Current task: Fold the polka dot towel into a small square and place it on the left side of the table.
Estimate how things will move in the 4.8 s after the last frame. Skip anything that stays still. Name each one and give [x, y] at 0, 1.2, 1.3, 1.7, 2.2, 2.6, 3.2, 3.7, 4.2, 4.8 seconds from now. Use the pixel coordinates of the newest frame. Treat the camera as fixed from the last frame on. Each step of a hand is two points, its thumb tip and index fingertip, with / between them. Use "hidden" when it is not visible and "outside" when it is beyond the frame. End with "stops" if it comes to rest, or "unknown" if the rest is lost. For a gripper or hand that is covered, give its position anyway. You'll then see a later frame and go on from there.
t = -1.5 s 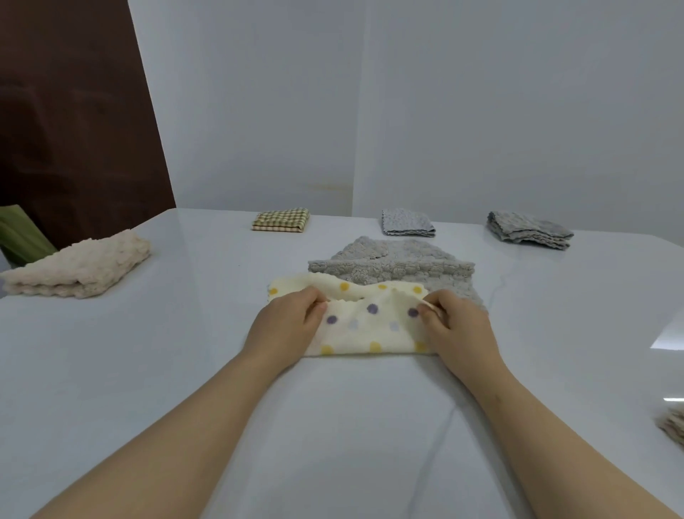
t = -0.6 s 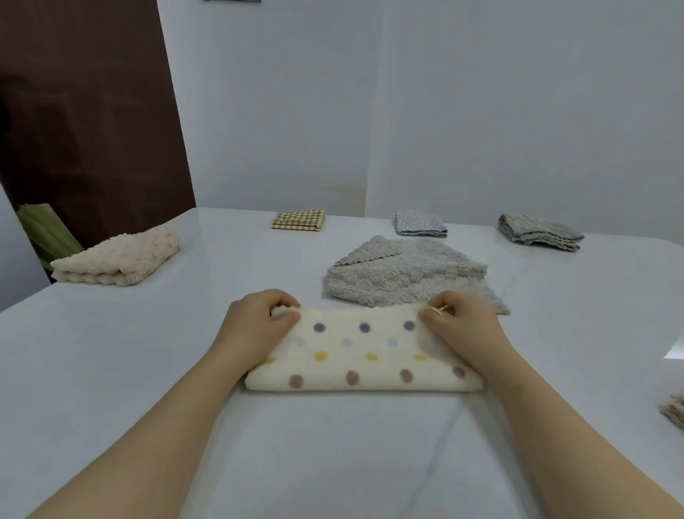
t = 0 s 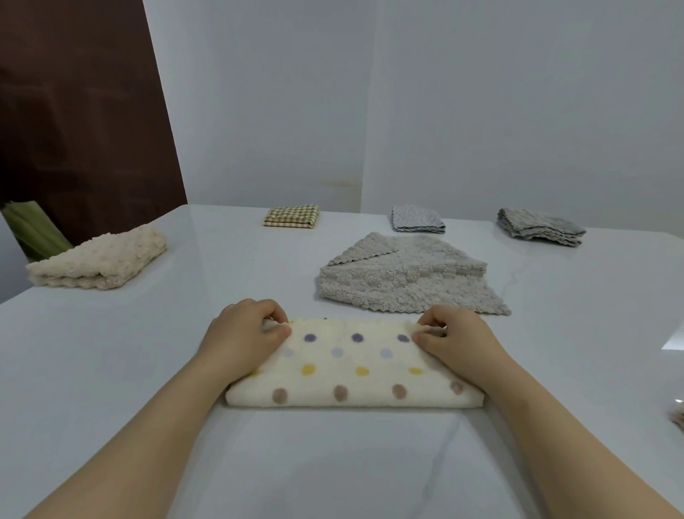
cream polka dot towel: [353, 363] [353, 355] [355, 347] [362, 346] [355, 338] [352, 349] [372, 347] [368, 349] [367, 350] [359, 349]
left hand: [289, 322]/[289, 326] [273, 309]/[274, 308] [272, 303]/[273, 306] [274, 309]/[275, 312] [268, 281]/[274, 280] [274, 303]/[279, 301] [292, 316]/[278, 314] [300, 325]/[286, 309] [298, 319]/[295, 322] [285, 314]/[281, 310]
right hand: [412, 331]/[417, 333] [423, 320]/[434, 329] [426, 317]/[434, 317] [434, 310]/[441, 303] [435, 305]/[442, 300] [426, 322]/[414, 310] [444, 328]/[458, 309] [443, 330]/[437, 322] [436, 320]/[428, 322] [425, 321]/[426, 325]

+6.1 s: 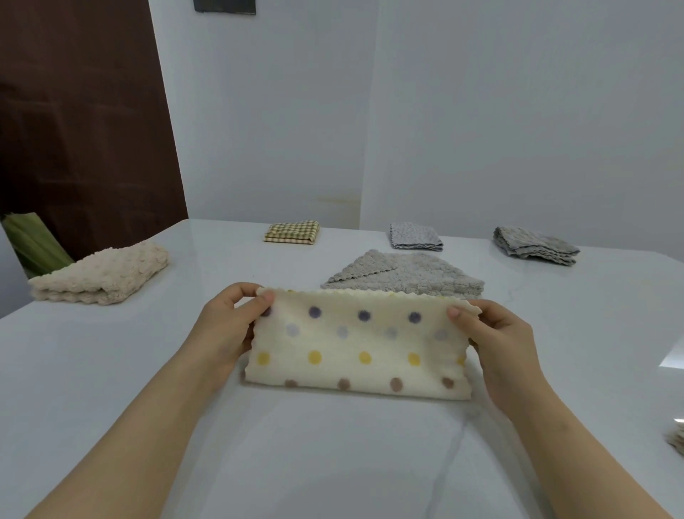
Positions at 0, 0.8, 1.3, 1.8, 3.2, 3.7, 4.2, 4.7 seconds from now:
cream polka dot towel: [360, 342] [364, 336] [377, 368] [369, 361] [384, 361] [343, 353] [333, 356] [326, 361]
left hand: [271, 291]/[274, 298] [259, 265]/[254, 278] [299, 348]/[305, 336] [302, 367]/[301, 316] [356, 339]/[355, 319] [327, 293]/[334, 292] [319, 321]/[316, 317] [304, 350]/[301, 338]
right hand: [446, 311]/[447, 308] [460, 299]/[464, 308] [459, 325]/[449, 329] [449, 353]/[443, 309] [450, 317]/[461, 279] [347, 351]/[354, 300] [384, 328]/[385, 317] [355, 356]/[362, 335]

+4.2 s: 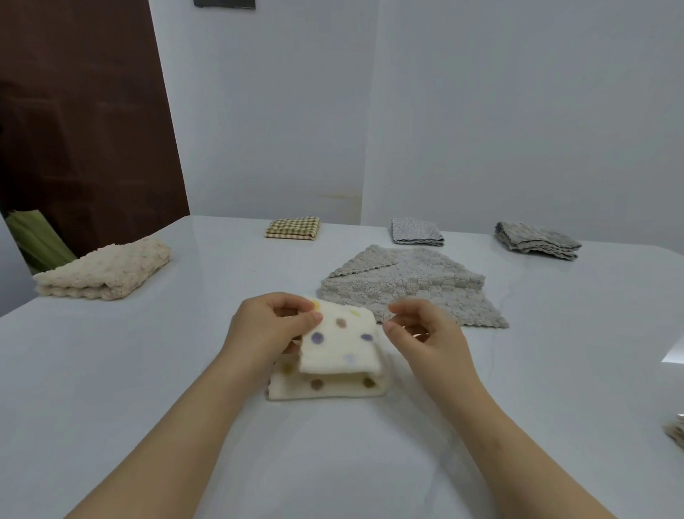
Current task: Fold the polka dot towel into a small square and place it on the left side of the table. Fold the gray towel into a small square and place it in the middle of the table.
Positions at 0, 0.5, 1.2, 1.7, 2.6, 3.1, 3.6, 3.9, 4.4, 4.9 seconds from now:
cream polka dot towel: [333, 350] [327, 355] [325, 355] [333, 361] [387, 427] [106, 475] outside outside [88, 445] [88, 445]
left hand: [320, 315]/[316, 311] [305, 344]/[302, 332] [286, 345]/[292, 331] [313, 361]/[315, 337] [342, 386]/[348, 371] [96, 436]/[106, 407] outside [150, 368]/[166, 352] [356, 319]/[365, 299] [356, 294]/[362, 297]
right hand: [384, 322]/[385, 310] [355, 349]/[362, 328] [378, 367]/[380, 374] [368, 355]/[368, 316] [437, 417]/[423, 426] [193, 451]/[174, 472] [66, 503]/outside [265, 368]/[257, 381] [441, 323]/[437, 306] [440, 307]/[435, 312]

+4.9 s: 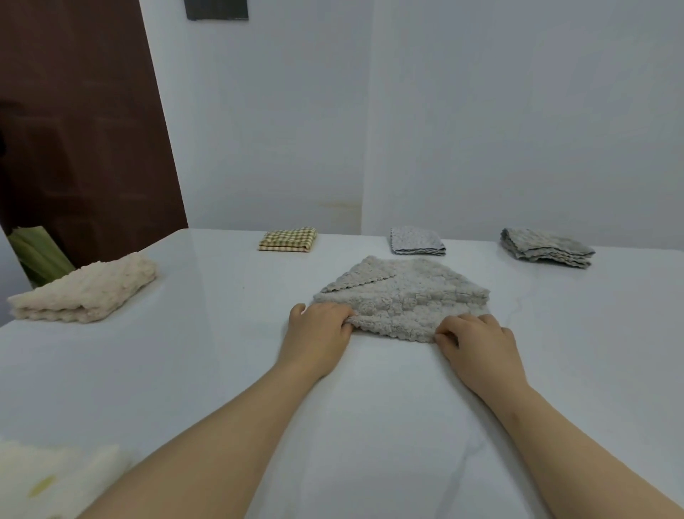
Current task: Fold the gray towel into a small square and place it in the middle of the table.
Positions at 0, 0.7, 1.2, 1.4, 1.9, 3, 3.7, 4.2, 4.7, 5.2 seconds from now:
gray textured towel: [404, 300] [396, 320] [396, 360] [392, 362] [381, 358] [383, 384] [391, 382] [395, 421] [392, 406] [393, 420]
left hand: [347, 312]/[354, 315] [344, 347]/[344, 324] [320, 341]/[324, 362] [324, 315]/[319, 333] [320, 294]/[321, 294] [302, 361]/[308, 370] [285, 312]/[295, 297] [298, 353]/[296, 356] [292, 338]/[293, 337] [302, 361]/[291, 359]
right hand: [439, 325]/[434, 330] [433, 364]/[424, 341] [463, 361]/[477, 383] [457, 355]/[468, 378] [450, 363]/[457, 377] [465, 365]/[470, 376] [483, 330]/[480, 333] [490, 361]/[489, 374] [487, 356]/[488, 368] [473, 359]/[478, 366]

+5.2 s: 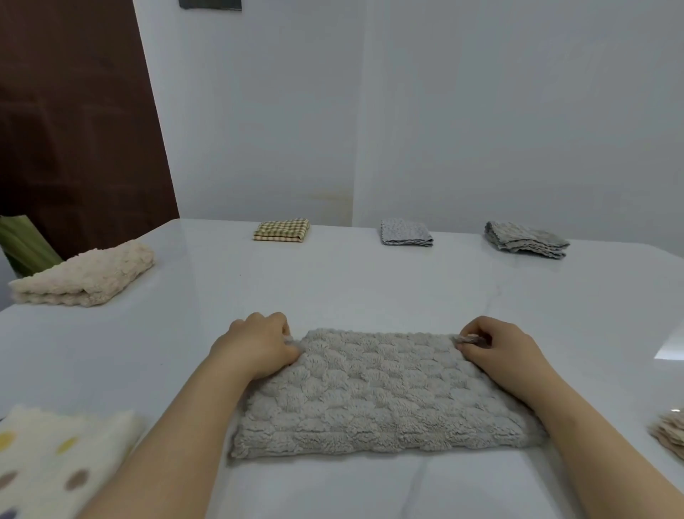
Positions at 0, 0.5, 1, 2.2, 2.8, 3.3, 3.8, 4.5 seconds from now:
gray textured towel: [383, 393] [383, 380] [382, 372] [382, 297] [396, 360] [408, 360] [421, 356] [381, 360]
left hand: [299, 340]/[289, 338] [292, 318]/[291, 313] [288, 304]/[283, 315] [260, 234]/[273, 228] [282, 311]/[303, 316] [361, 327]/[363, 294] [409, 361]/[401, 329] [343, 283]/[346, 280]
right hand: [455, 337]/[460, 343] [467, 321]/[468, 318] [470, 317]/[470, 312] [524, 270]/[518, 264] [490, 309]/[487, 299] [465, 352]/[480, 310] [501, 333]/[517, 322] [409, 298]/[434, 295]

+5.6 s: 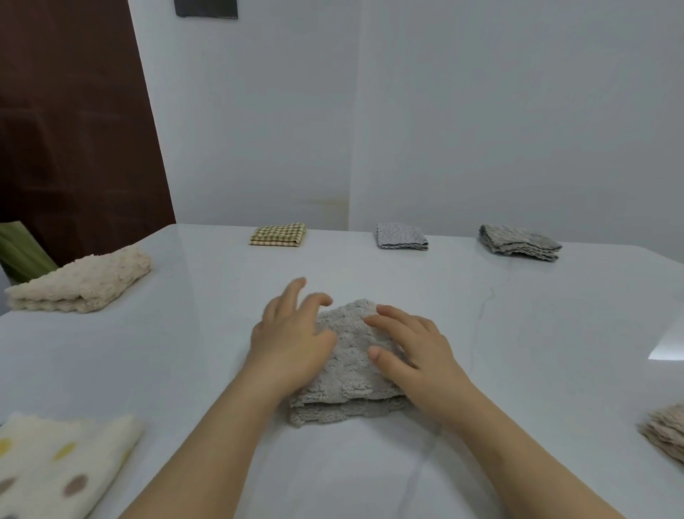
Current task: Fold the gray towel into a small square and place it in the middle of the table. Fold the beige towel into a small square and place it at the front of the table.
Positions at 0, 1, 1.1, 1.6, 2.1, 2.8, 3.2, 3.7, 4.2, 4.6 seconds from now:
cream polka dot towel: [56, 467] [56, 467] [56, 467] [56, 467] [56, 467] [56, 467] [6, 504] [34, 500] [34, 507] [39, 511]
gray textured towel: [351, 364] [349, 351] [352, 351] [428, 438] [475, 498] [486, 501] stops
left hand: [325, 324]/[330, 291] [350, 345]/[314, 308] [345, 352]/[308, 314] [399, 441]/[367, 379] [439, 506]/[404, 427] [149, 408]/[177, 392] outside outside outside/[22, 484] outside/[37, 453]
right hand: [366, 347]/[352, 313] [373, 351]/[371, 310] [381, 355]/[376, 320] [484, 461]/[472, 401] outside/[528, 458] [212, 457]/[215, 420] [8, 503]/[106, 439] [73, 510]/[138, 445] outside outside

